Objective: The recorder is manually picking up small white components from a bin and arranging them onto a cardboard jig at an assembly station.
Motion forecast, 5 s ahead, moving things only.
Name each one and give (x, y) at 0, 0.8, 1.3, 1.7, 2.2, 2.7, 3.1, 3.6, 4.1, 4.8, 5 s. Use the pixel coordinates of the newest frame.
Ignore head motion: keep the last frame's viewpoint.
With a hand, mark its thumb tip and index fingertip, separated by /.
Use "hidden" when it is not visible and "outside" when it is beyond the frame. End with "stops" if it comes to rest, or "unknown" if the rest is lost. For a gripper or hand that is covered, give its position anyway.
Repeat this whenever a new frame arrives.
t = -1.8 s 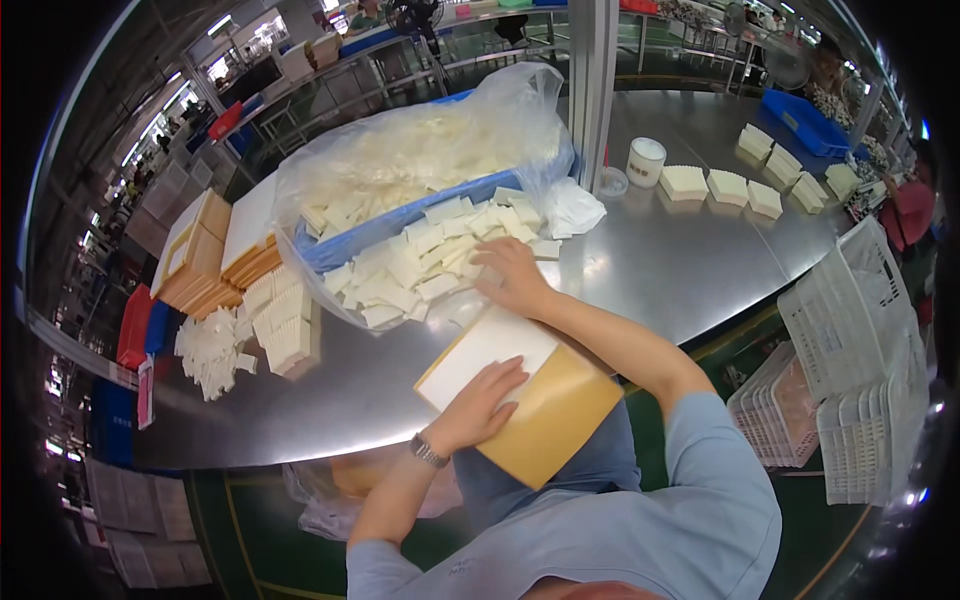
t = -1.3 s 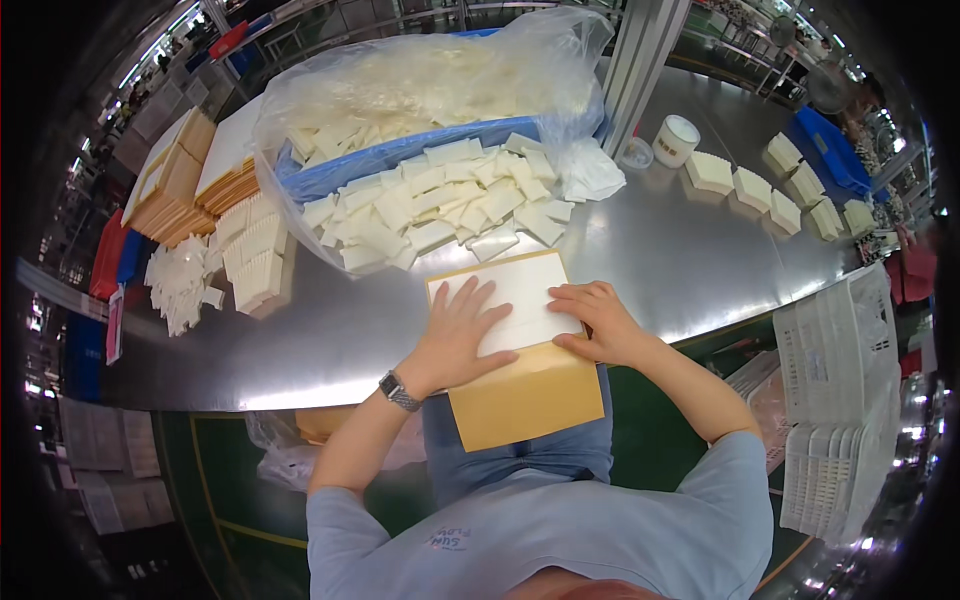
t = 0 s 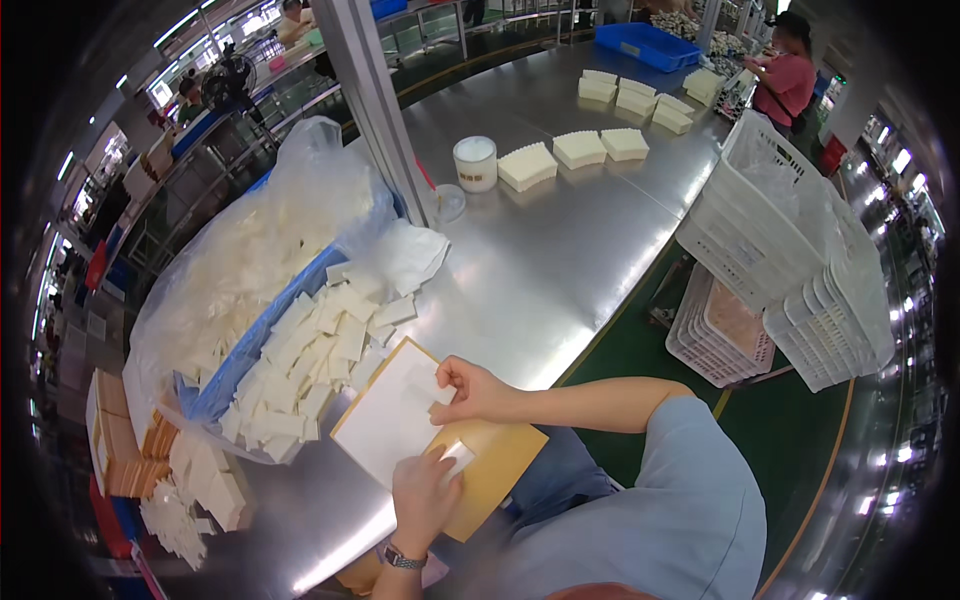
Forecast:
white adhesive pad: (438, 396) (461, 462) (459, 462) (458, 462) (459, 461) (460, 458) (458, 460) (443, 461) (443, 461) hidden hidden
white adhesive pad: hidden hidden hidden hidden hidden hidden (432, 376) (467, 401) (465, 392) (457, 398) (456, 398)
cream rectangular plastic piece: hidden hidden hidden hidden hidden hidden hidden hidden (376, 378) (423, 468) (441, 465)
left hand: (457, 479)/(450, 460) (458, 482)/(419, 446) (457, 481)/(424, 445) (457, 480)/(424, 447) (452, 486)/(431, 450) (453, 487)/(450, 460) (449, 486)/(453, 460) (372, 345)/(363, 325) (370, 388)/(365, 369) (419, 475)/(408, 458) (428, 472)/(414, 451)
right hand: (435, 412)/(441, 385) (482, 460)/(458, 446) (481, 460)/(456, 444) (480, 462)/(454, 448) (486, 461)/(458, 445) (488, 450)/(467, 441) (442, 384)/(418, 370) (468, 397)/(454, 380) (466, 410)/(464, 388) (466, 416)/(472, 402) (466, 418)/(471, 406)

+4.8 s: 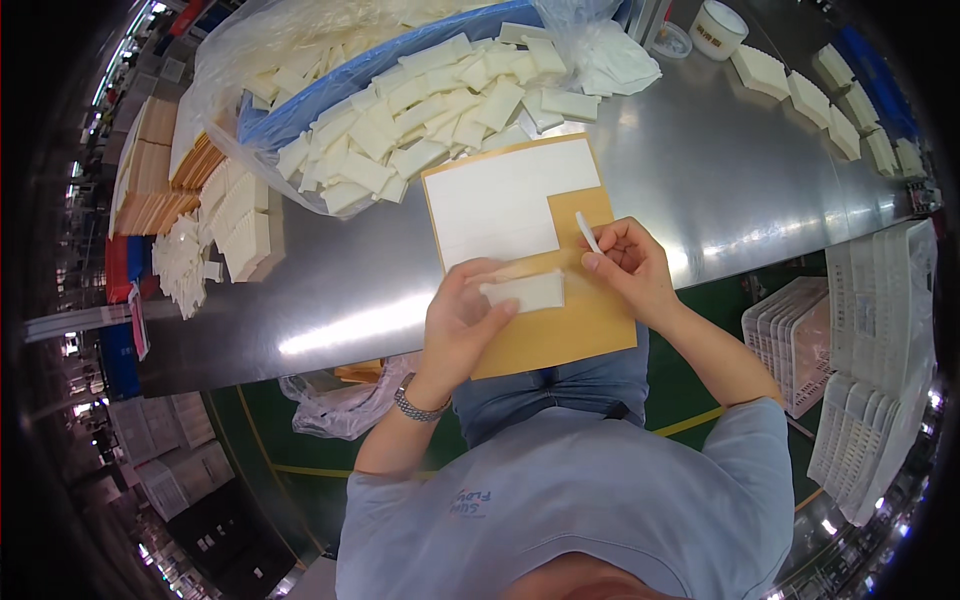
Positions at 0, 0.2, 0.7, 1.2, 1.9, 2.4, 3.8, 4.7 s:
white adhesive pad: (588, 234) (586, 234) (581, 234) (554, 294) (545, 298) (543, 293) (550, 285) hidden
white adhesive pad: hidden hidden hidden hidden hidden hidden (621, 229) (588, 227)
cream rectangular plastic piece: (514, 294) (532, 298) (536, 298) (525, 297) hidden hidden hidden hidden
cream rectangular plastic piece: hidden hidden hidden hidden hidden hidden (476, 162) (559, 281)
left hand: (506, 300)/(503, 273) (511, 299)/(512, 268) (526, 318)/(531, 282) (529, 318)/(517, 256) (530, 318)/(524, 276) (533, 326)/(538, 298) (501, 201)/(472, 146) (550, 318)/(549, 290)
right hand: (588, 260)/(602, 249) (586, 262)/(599, 252) (583, 259)/(594, 248) (562, 310)/(559, 276) (553, 313)/(543, 282) (569, 306)/(563, 265) (610, 234)/(620, 209) (587, 258)/(601, 244)

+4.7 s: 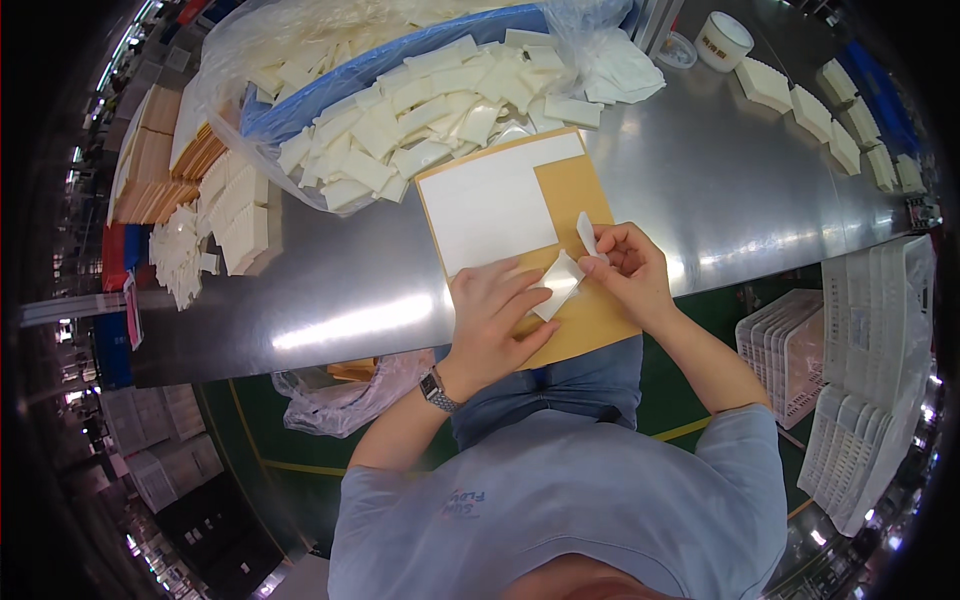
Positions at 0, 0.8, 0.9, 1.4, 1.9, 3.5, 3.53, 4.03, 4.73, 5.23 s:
white adhesive pad: (586, 234) (559, 295) (552, 296) (549, 299) (547, 291) (532, 287) (532, 287) hidden hidden hidden
white adhesive pad: hidden hidden hidden hidden hidden (599, 224) (596, 225) (593, 219) (577, 233) (566, 256)
cream rectangular plastic piece: (555, 286) (536, 296) (538, 296) hidden hidden hidden hidden hidden hidden hidden
cream rectangular plastic piece: hidden hidden hidden hidden hidden (448, 178) (457, 207) (534, 280) stops
left hand: (545, 323)/(545, 295) (528, 318)/(519, 274) (529, 318)/(518, 274) (531, 318)/(522, 288) (530, 316)/(529, 291) (477, 165)/(467, 148) (485, 194)/(478, 176) (522, 308)/(527, 292) stops
right hand: (584, 264)/(598, 251) (567, 309)/(564, 288) (560, 313)/(556, 289) (556, 313)/(551, 288) (574, 303)/(568, 260) (586, 236)/(607, 224) (583, 238)/(605, 226) (570, 243)/(598, 222) (573, 254)/(582, 236) (564, 293)/(569, 259)

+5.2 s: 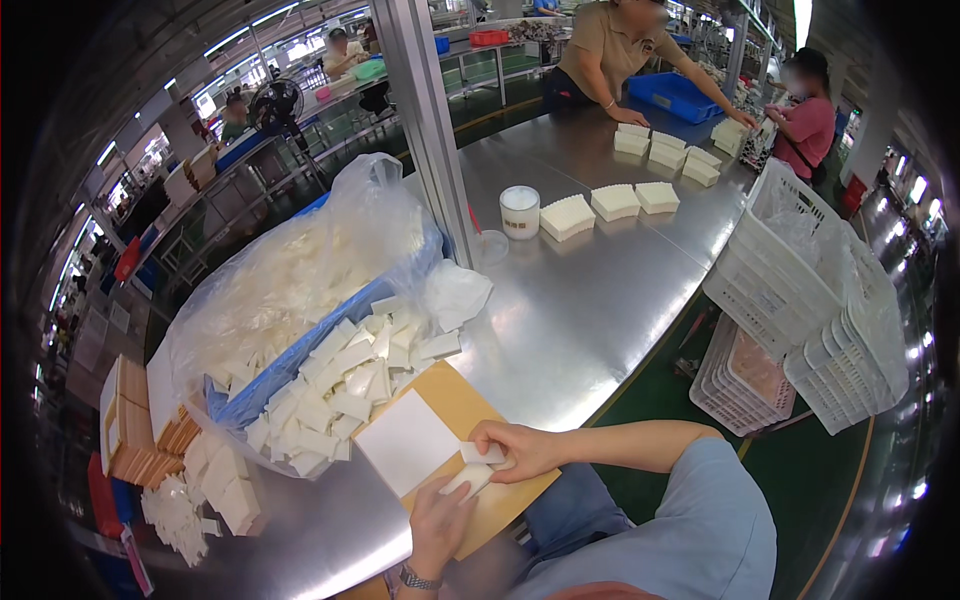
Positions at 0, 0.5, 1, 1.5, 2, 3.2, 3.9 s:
white adhesive pad: (482, 451) (476, 452) (484, 414) (481, 444) (479, 483) stops
right hand: (496, 477)/(484, 452) (488, 478)/(484, 450) (496, 432)/(494, 414) (498, 460)/(488, 447) (498, 484)/(474, 471) (504, 476)/(480, 453) (444, 385)/(431, 370)

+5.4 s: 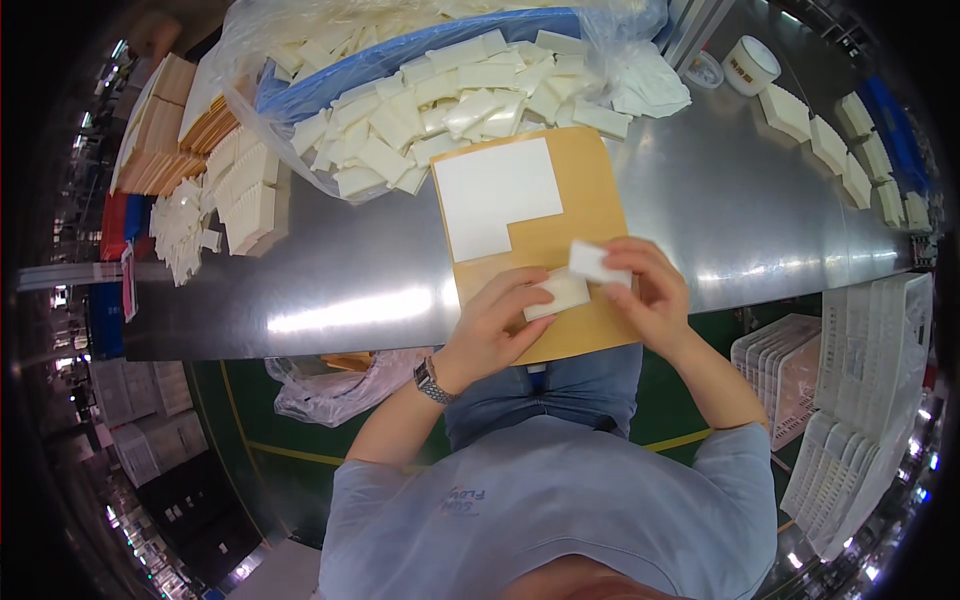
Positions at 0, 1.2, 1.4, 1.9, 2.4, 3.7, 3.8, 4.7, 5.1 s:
white adhesive pad: (600, 264) (556, 293) (549, 295) (553, 291) (550, 294) hidden hidden hidden hidden
white adhesive pad: hidden hidden hidden (587, 131) (636, 221) (567, 301) (562, 300) (553, 289) (552, 288)
left hand: (545, 321)/(544, 295) (548, 320)/(540, 297) (545, 322)/(557, 297) (548, 320)/(559, 291) (455, 126)/(465, 106) (538, 316)/(528, 268) (539, 317)/(528, 267) (543, 315)/(534, 294) (535, 319)/(554, 289)
right hand: (609, 284)/(615, 248) (581, 306)/(576, 266) (584, 296)/(574, 266) (587, 124)/(579, 107) (637, 220)/(645, 178) (571, 318)/(581, 284) (568, 316)/(574, 282) (567, 310)/(574, 261) (576, 302)/(577, 265)

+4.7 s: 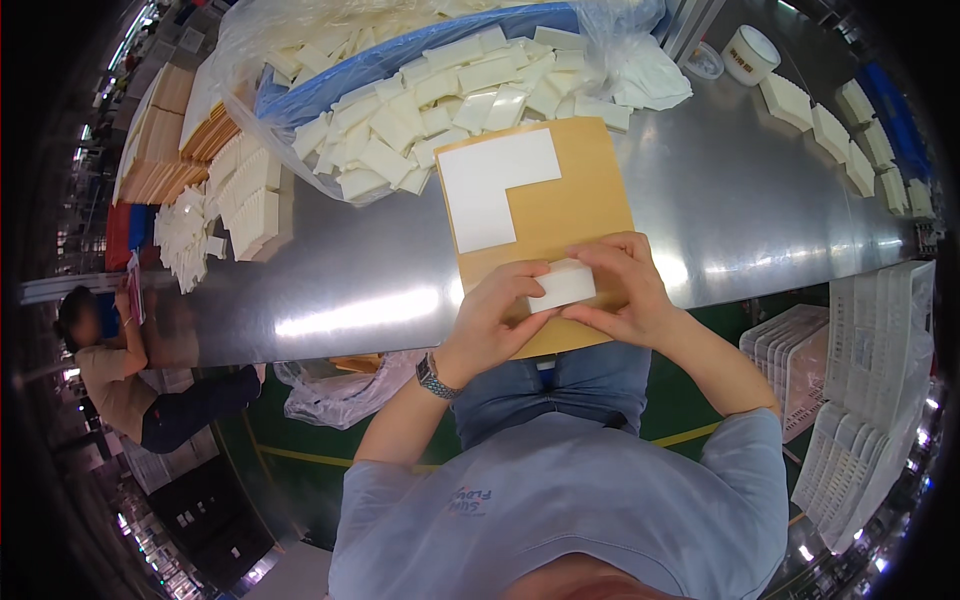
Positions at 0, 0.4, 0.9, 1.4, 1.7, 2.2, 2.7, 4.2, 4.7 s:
white adhesive pad: hidden hidden (526, 160) (653, 189) (656, 216) (638, 221) (625, 209) (564, 288) (565, 296)
cream rectangular plastic piece: hidden hidden hidden hidden hidden (511, 309) (561, 287) hidden hidden
left hand: (551, 312)/(541, 291) (544, 317)/(561, 286) (535, 307)/(558, 292) (484, 125)/(492, 91) (467, 86)/(475, 60) (513, 305)/(508, 290) (569, 300)/(553, 260) (557, 313)/(550, 290) (549, 318)/(572, 300)
right hand: (575, 307)/(581, 258) (584, 298)/(584, 261) (530, 168)/(521, 142) (665, 182)/(646, 162) (654, 224)/(669, 177) (614, 246)/(644, 217) (618, 236)/(629, 221) (592, 301)/(591, 262) (543, 194)/(532, 164)

